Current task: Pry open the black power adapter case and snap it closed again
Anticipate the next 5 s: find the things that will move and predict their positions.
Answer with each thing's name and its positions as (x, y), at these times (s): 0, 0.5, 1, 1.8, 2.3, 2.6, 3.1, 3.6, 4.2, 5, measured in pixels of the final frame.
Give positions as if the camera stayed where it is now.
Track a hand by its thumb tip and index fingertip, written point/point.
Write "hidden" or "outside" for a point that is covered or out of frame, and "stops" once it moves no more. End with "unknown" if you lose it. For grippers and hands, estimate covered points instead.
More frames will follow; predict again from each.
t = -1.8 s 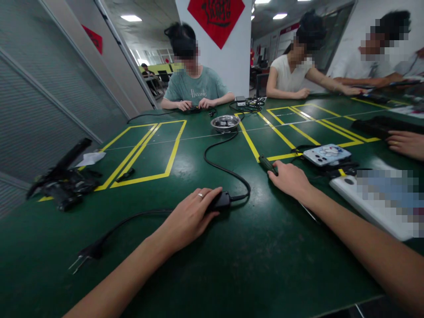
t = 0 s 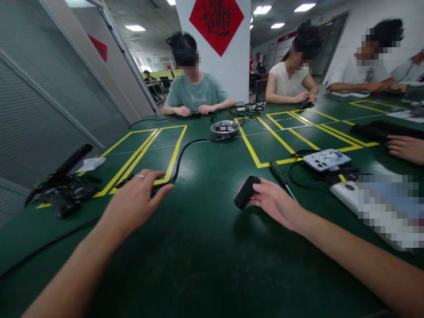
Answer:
black adapter top cover: (246, 193) (264, 183) (254, 170) (255, 179) (255, 179) (255, 179) (255, 179) (255, 179) (255, 179) (259, 177)
black adapter bottom shell: (138, 199) (138, 199) (138, 199) (138, 199) (219, 211) (219, 228) (222, 232) stops
adapter circuit board with black cords: (136, 195) (135, 195) (125, 183) (118, 176) (174, 191) (197, 208) (220, 225) (221, 227) stops
left hand: (174, 190)/(165, 180) (150, 197)/(147, 194) (137, 186)/(127, 183) (132, 179)/(116, 175) (180, 194)/(177, 185) (202, 213)/(200, 199) (222, 239)/(225, 212) (220, 238)/(226, 219) (204, 230)/(202, 229) (206, 230)/(202, 229)
right hand: (254, 187)/(248, 186) (270, 173)/(256, 171) (252, 173)/(246, 168) (143, 204)/(145, 197) (228, 217)/(222, 212) (232, 240)/(229, 227) (239, 221)/(232, 216) (241, 223)/(237, 224) (241, 221)/(237, 217) (259, 183)/(258, 179)

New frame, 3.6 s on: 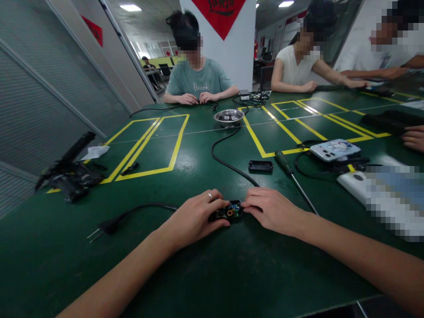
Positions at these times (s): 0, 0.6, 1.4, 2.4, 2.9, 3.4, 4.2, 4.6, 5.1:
green-handled screwdriver: (292, 176) (292, 176) (292, 176) (292, 176) (292, 176) (294, 177) (314, 146) (306, 150) (308, 149)
black adapter top cover: (260, 167) (260, 167) (264, 165) (251, 191) (225, 210) (234, 208) stops
left hand: (225, 224)/(230, 206) (209, 215)/(207, 215) (211, 215)/(206, 215) (211, 216)/(208, 219) (211, 220)/(210, 215) (241, 223)/(241, 191) (241, 223)/(242, 199) (236, 220)/(241, 205) (235, 220)/(241, 205)
right hand: (246, 209)/(242, 210) (245, 208)/(241, 204) (264, 172)/(263, 168) (249, 202)/(242, 184) (227, 223)/(220, 202) (277, 169)/(288, 168) (304, 138)/(310, 138) (294, 145)/(299, 143) (303, 140)/(305, 142)

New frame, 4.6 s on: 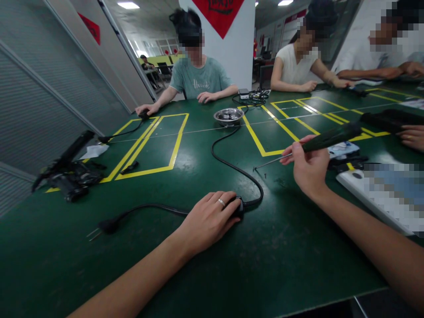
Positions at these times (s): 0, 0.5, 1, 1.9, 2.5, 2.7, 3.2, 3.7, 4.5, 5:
green-handled screwdriver: (307, 148) (309, 147) (296, 157) (292, 160) (293, 157) (298, 158) (294, 158) (320, 141) (270, 172) (270, 173)
small black screw: (254, 170) (249, 174) (239, 195) (240, 199) (240, 199) (240, 199) (241, 198) hidden hidden hidden
small black screw: (264, 176) (264, 176) (264, 176) (264, 176) (264, 176) (264, 176) (264, 176) (266, 174) (215, 210) (216, 208)
left hand: (237, 217)/(241, 203) (236, 218)/(241, 203) (237, 218)/(239, 203) (236, 218)/(241, 201) (236, 219)/(238, 205) (237, 221)/(239, 204) (235, 217)/(241, 202) (220, 218)/(225, 200) (215, 201)/(224, 202) (215, 202)/(222, 207)
right hand: (294, 143)/(299, 141) (304, 138)/(306, 141) (296, 145)/(296, 149) (291, 148)/(291, 153) (300, 145)/(287, 143) (294, 147)/(288, 151) (298, 145)/(297, 146) (316, 133)/(317, 134) (277, 158)/(273, 165) (277, 159)/(273, 166)

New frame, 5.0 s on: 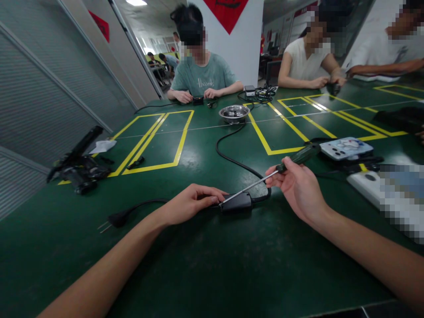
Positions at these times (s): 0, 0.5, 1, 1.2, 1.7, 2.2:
left hand: (219, 200)/(226, 205) (220, 200)/(226, 205) (220, 207)/(224, 208) (221, 209)/(222, 210) (221, 202)/(225, 204) (223, 203)/(224, 206)

